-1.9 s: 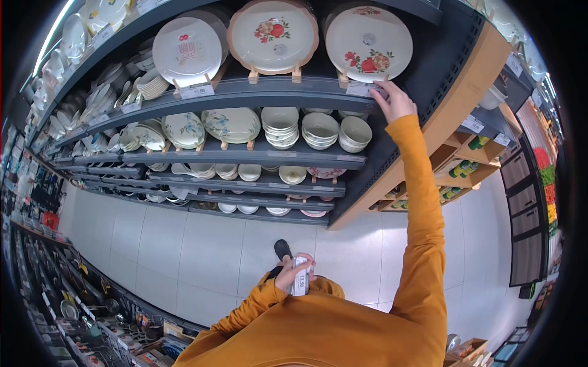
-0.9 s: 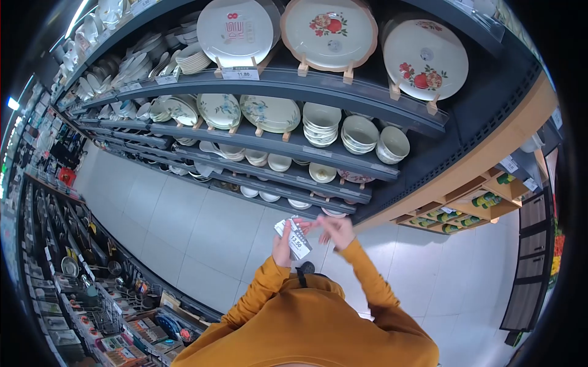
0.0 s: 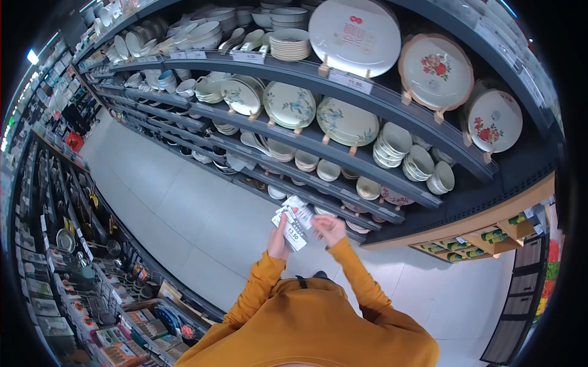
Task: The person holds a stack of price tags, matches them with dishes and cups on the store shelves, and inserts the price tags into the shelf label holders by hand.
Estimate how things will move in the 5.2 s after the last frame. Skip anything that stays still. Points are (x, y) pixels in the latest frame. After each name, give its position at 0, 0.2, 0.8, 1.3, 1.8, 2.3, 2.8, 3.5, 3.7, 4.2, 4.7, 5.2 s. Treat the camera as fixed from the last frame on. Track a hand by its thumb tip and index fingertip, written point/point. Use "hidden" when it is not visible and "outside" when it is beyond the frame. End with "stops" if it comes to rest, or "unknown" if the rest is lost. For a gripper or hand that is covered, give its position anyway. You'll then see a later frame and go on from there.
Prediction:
stack of white price tags: (291, 228) (251, 216) (192, 196) (205, 169) (185, 157) (172, 148) (149, 157) (141, 144) (143, 139) (152, 129) (135, 129) (109, 141)
left hand: (281, 215)/(295, 211) (244, 202)/(258, 199) (186, 182)/(198, 183) (201, 157)/(209, 158) (181, 147)/(189, 147) (176, 141)/(180, 140) (147, 147)/(158, 147) (139, 136)/(148, 136) (141, 131)/(149, 131) (149, 122)/(158, 121) (132, 123)/(140, 122) (107, 135)/(114, 133)
right hand: (313, 222)/(312, 219) (277, 197)/(274, 199) (278, 125)/(282, 124) (207, 165)/(215, 168) (180, 86)/(188, 86) (169, 145)/(176, 140) (195, 50)/(201, 49) (171, 118)/(176, 117) (199, 104)/(203, 98) (191, 100)/(193, 98) (132, 76)/(134, 72) (137, 57)/(141, 55)

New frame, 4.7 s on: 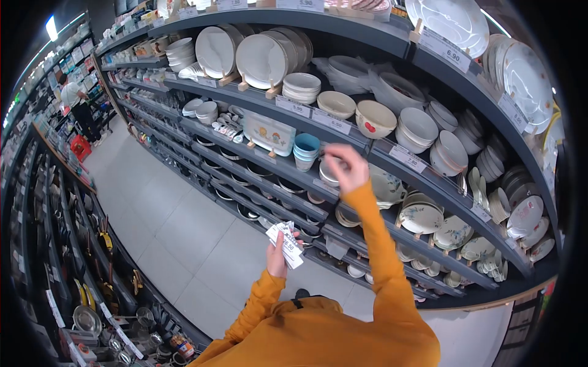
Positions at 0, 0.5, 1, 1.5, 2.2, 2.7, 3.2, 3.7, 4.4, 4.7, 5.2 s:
stack of white price tags: (286, 244) (206, 243) (175, 221) (169, 200) (184, 163) (169, 157) (150, 145) (132, 139) (140, 138) (142, 138) (126, 133)
white price tag: hidden (171, 76) (171, 76) (171, 76) (171, 76) (171, 76) (172, 76) (163, 73) (149, 141) hidden hidden
left hand: (279, 233)/(291, 229) (201, 231)/(214, 228) (169, 217)/(179, 213) (163, 194)/(171, 193) (178, 156)/(185, 156) (166, 150)/(172, 150) (150, 138)/(155, 137) (131, 133)/(137, 133) (137, 133)/(143, 134) (140, 132)/(144, 132) (126, 123)/(130, 121)
right hand: (329, 159)/(330, 149) (299, 102)/(305, 100) (181, 221)/(184, 221) (215, 138)/(221, 130) (193, 168)/(194, 167) (173, 106)/(175, 104) (166, 76)/(170, 69) (153, 75)/(157, 74) (143, 143)/(144, 141) (142, 141)/(145, 144) (128, 134)/(129, 138)

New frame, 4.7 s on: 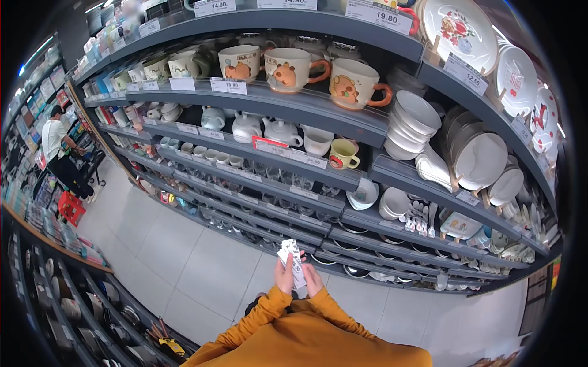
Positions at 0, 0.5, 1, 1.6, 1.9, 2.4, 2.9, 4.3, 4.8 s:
stack of white price tags: (293, 262) (258, 266) (243, 275) (241, 278) (237, 283) (248, 272) (251, 268) (257, 281) (241, 268)
white price tag: (304, 193) (304, 193) (304, 193) (304, 193) (303, 192) (261, 275) hidden hidden hidden
white 34.80 price tag: (311, 160) (311, 160) (311, 160) (311, 160) (311, 160) (311, 160) (311, 160) (303, 158) (286, 184)
left hand: (291, 256)/(293, 250) (256, 248)/(256, 238) (247, 267)/(248, 256) (240, 264)/(249, 264) (233, 268)/(246, 271) (241, 255)/(259, 256) (245, 254)/(251, 246) (256, 268)/(263, 264) (233, 250)/(247, 250)
right hand: (301, 269)/(299, 267) (266, 267)/(262, 269) (255, 278)/(255, 277) (311, 201)/(318, 194) (317, 196)/(319, 195) (264, 284)/(264, 280) (263, 274)/(262, 272) (305, 162)/(309, 151) (293, 194)/(293, 191)

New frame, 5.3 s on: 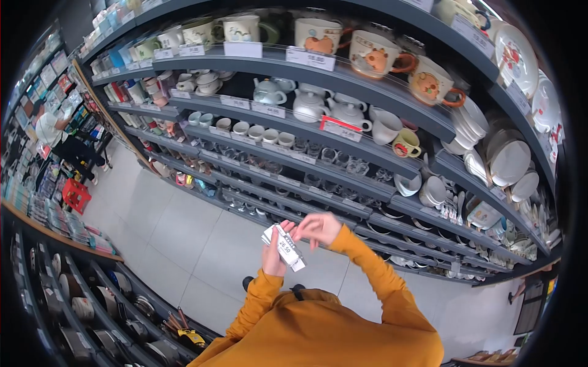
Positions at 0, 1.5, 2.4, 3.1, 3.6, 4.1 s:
stack of white price tags: (284, 247) (211, 207) (187, 252) (185, 200) (213, 213) (179, 195)
white price tag: (235, 102) (235, 102) (233, 102) (203, 193) hidden hidden
left hand: (272, 229)/(284, 222) (210, 192)/(209, 180) (191, 247)/(204, 244) (179, 190)/(196, 191) (206, 196)/(213, 190) (178, 181)/(183, 177)
right hand: (302, 232)/(300, 231) (217, 213)/(218, 211) (226, 100)/(232, 92) (200, 199)/(201, 197) (218, 217)/(221, 215) (212, 177)/(210, 187)

